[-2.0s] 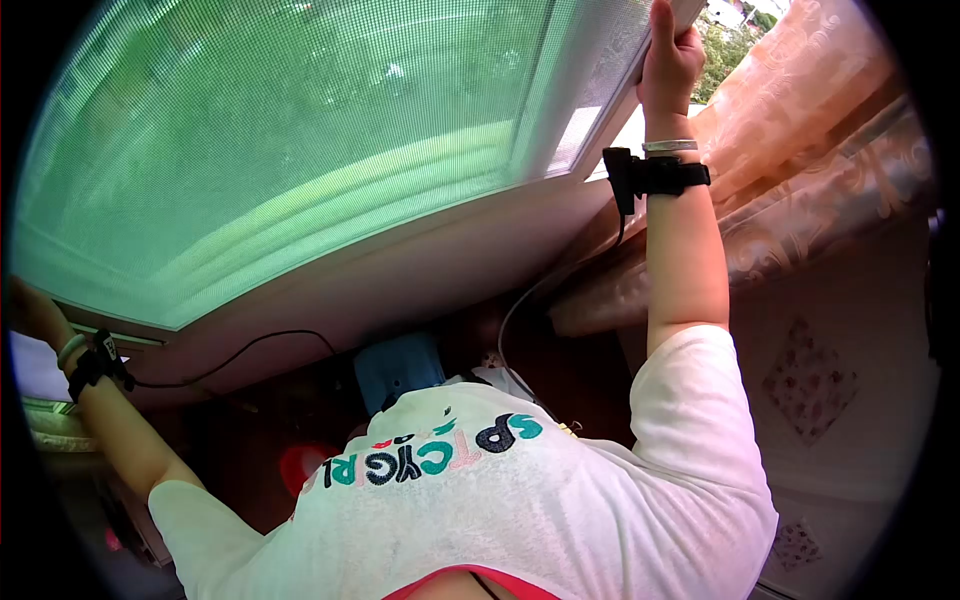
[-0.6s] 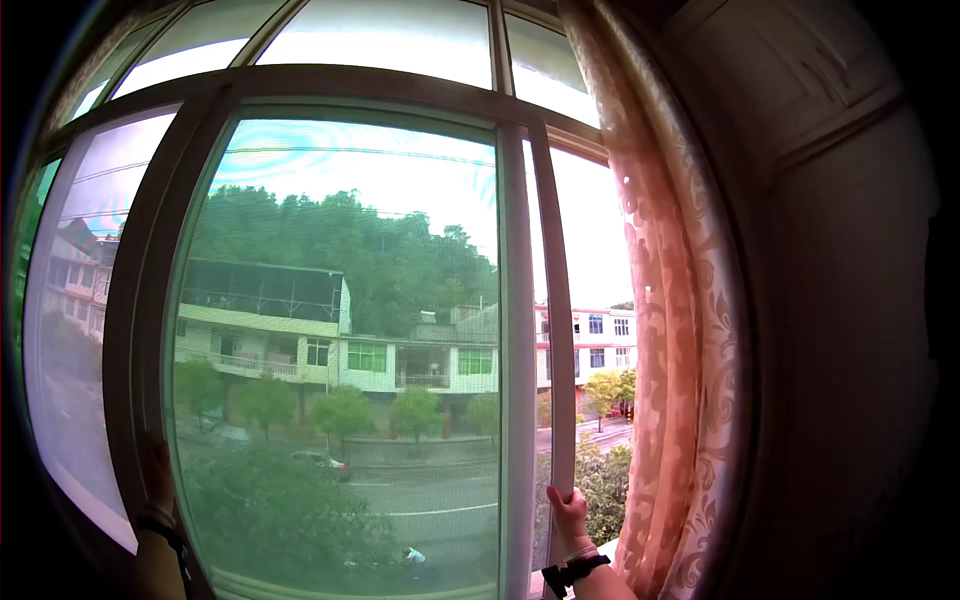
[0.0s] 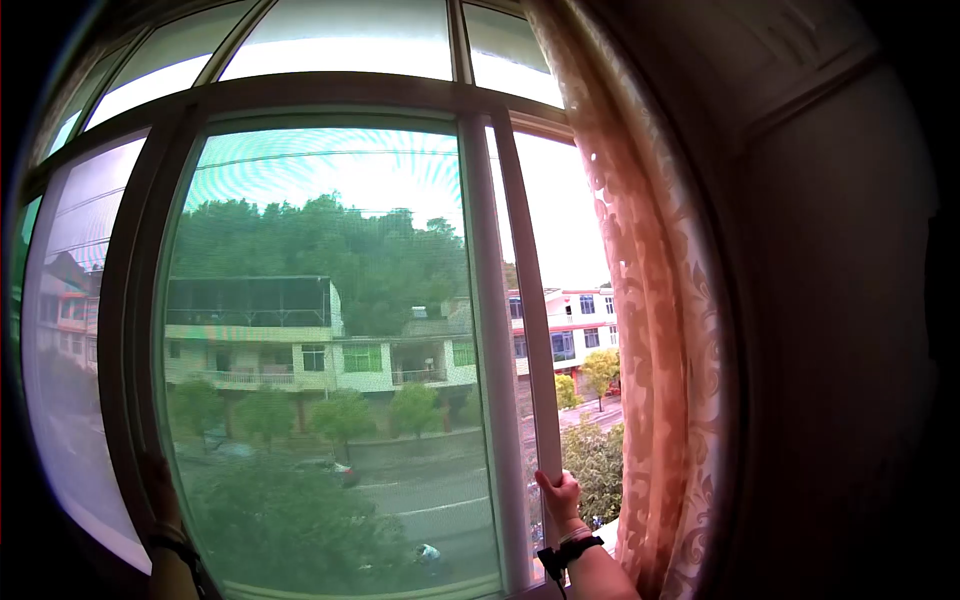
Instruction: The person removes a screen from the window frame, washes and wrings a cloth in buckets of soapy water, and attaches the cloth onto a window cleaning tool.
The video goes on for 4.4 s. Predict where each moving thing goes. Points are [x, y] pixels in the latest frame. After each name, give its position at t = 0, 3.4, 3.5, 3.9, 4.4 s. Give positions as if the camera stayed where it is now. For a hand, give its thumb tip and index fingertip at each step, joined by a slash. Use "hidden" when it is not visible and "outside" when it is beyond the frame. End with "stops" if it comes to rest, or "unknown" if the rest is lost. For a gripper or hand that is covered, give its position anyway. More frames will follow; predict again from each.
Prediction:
white-framed mesh window screen: [333, 357] hidden hidden [389, 502] [253, 377]

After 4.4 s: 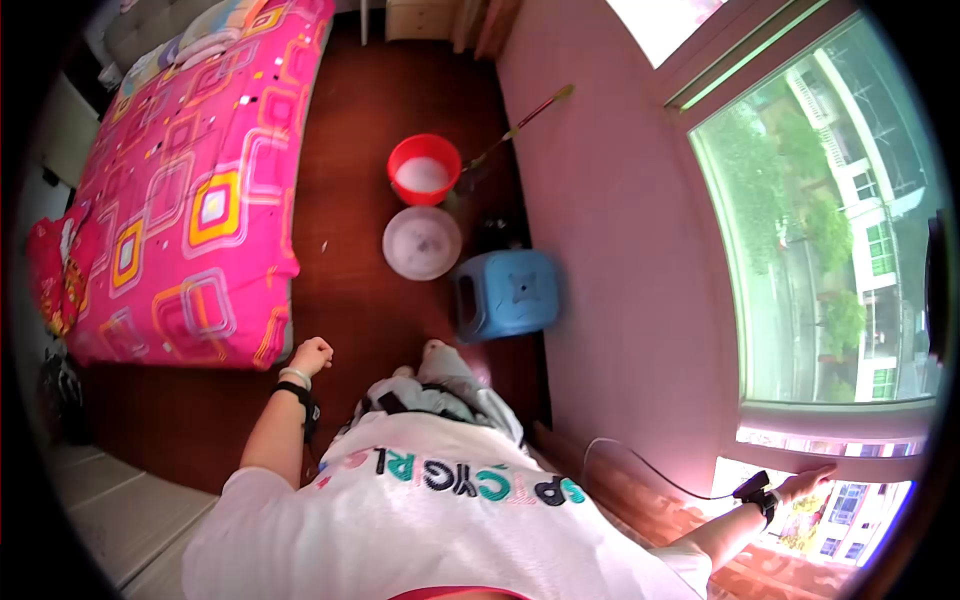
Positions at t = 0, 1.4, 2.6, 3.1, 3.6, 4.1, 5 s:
left hand: [330, 350]/[329, 354] outside outside outside outside outside outside
right hand: [835, 466]/[831, 468] [573, 297]/[568, 313] outside outside [767, 23]/[772, 42] [783, 33]/[790, 51] [801, 68]/[810, 67]

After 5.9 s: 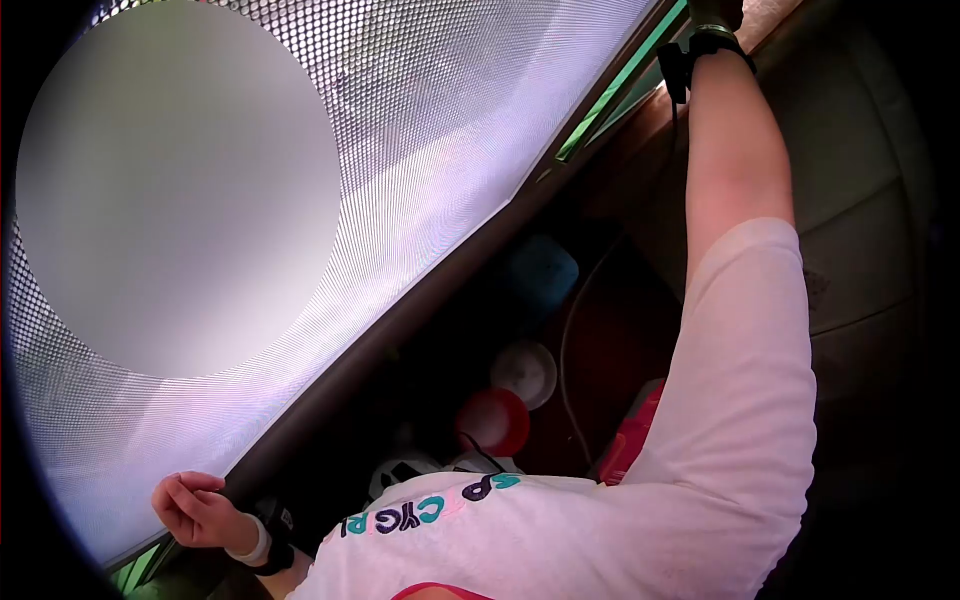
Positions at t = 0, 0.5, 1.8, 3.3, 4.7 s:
white-framed mesh window screen: [645, 67] [654, 92] [689, 298] [766, 381] [740, 219]
left hand: [167, 483]/[173, 475] [170, 483]/[176, 478] [666, 345]/[670, 320] unknown
right hand: outside [700, 16]/[705, 26] [683, 240]/[668, 245] [590, 373]/[557, 369] [808, 215]/[794, 200]

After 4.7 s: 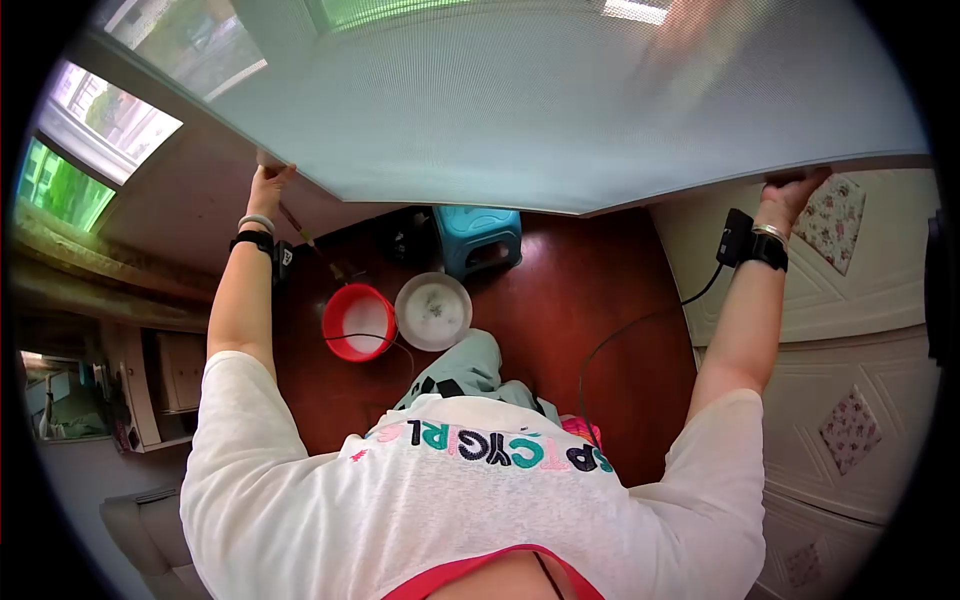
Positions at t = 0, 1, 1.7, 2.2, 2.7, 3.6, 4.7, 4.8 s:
white-framed mesh window screen: [510, 75] [739, 3] [834, 184] [796, 199] [787, 187] [659, 115] stops
left hand: [290, 163]/[284, 155] [532, 89]/[530, 78] [706, 165]/[700, 157] [692, 165]/[683, 159] [692, 164]/[688, 160] [595, 194]/[585, 196] [304, 63]/[298, 65] [302, 20]/[293, 21]
right hand: [834, 179]/[817, 162] [855, 266]/[846, 265] [795, 397]/[793, 390] [775, 363]/[773, 358] [774, 341]/[772, 338] [724, 245]/[721, 256] outside outside

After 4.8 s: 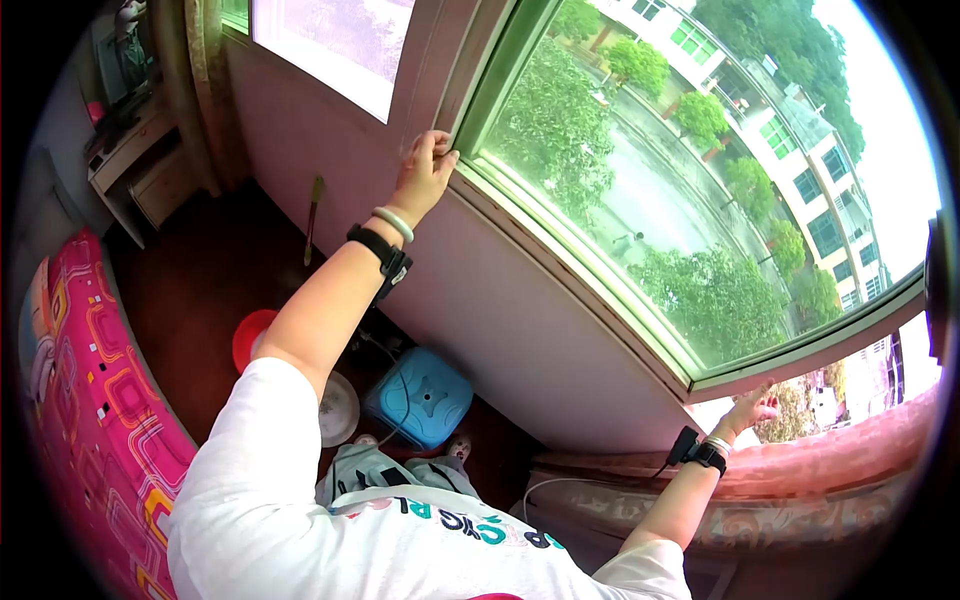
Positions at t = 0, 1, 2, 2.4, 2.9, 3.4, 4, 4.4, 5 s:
green-tinted sliding window pane: [720, 165] [761, 229] [730, 161] [709, 226] stops
green-handled window cleaning tool with red pad: [310, 232] [310, 232] [310, 232] [310, 232] [310, 232] [310, 232] [313, 251] [330, 251] [383, 310]
purple cloth: hidden hidden hidden hidden hidden hidden [279, 306] [279, 306] [280, 282]
left hand: [449, 155]/[443, 144] [769, 396]/[775, 367] [502, 100]/[441, 44] [514, 72]/[454, 15] [508, 70]/[449, 18] [290, 323]/[291, 324] [316, 525]/[319, 528] [353, 559]/[358, 561] [279, 429]/[285, 430]
right hand: [768, 379]/[770, 394] [777, 362]/[812, 370] [776, 361]/[786, 365] [724, 296]/[735, 297] [713, 297]/[722, 296] [599, 440]/[608, 438] [302, 235]/[299, 229] [321, 222]/[320, 218] [407, 347]/[423, 341]

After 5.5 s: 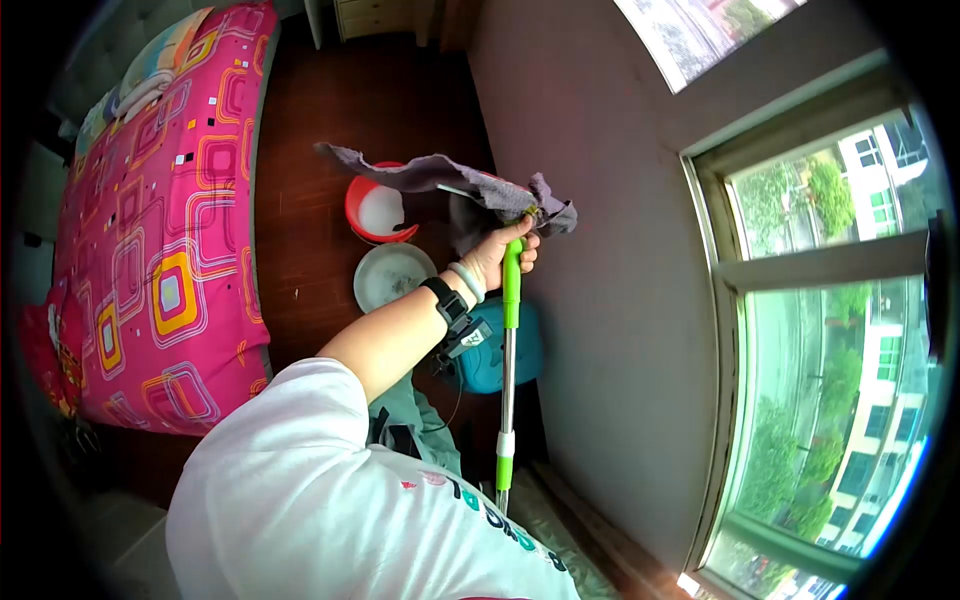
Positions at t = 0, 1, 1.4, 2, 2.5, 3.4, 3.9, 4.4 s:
green-handled window cleaning tool with red pad: [510, 330] hidden hidden outside outside outside outside outside
purple cloth: [480, 187] [407, 405] [355, 382] [330, 286] [266, 259] [329, 370] [262, 297] [383, 392]
left hand: [522, 215]/[529, 238] [469, 595]/[513, 584] [352, 554]/[395, 540] [198, 417]/[222, 376] [128, 376]/[155, 352] [237, 452]/[291, 467] [127, 385]/[185, 383] outside
right hand: [487, 529]/[493, 528] [512, 598]/[515, 593] [444, 551]/[417, 536] [416, 510]/[401, 499] [472, 503]/[453, 495] [463, 456]/[442, 456] [471, 482]/[447, 472] [385, 453]/[379, 441]

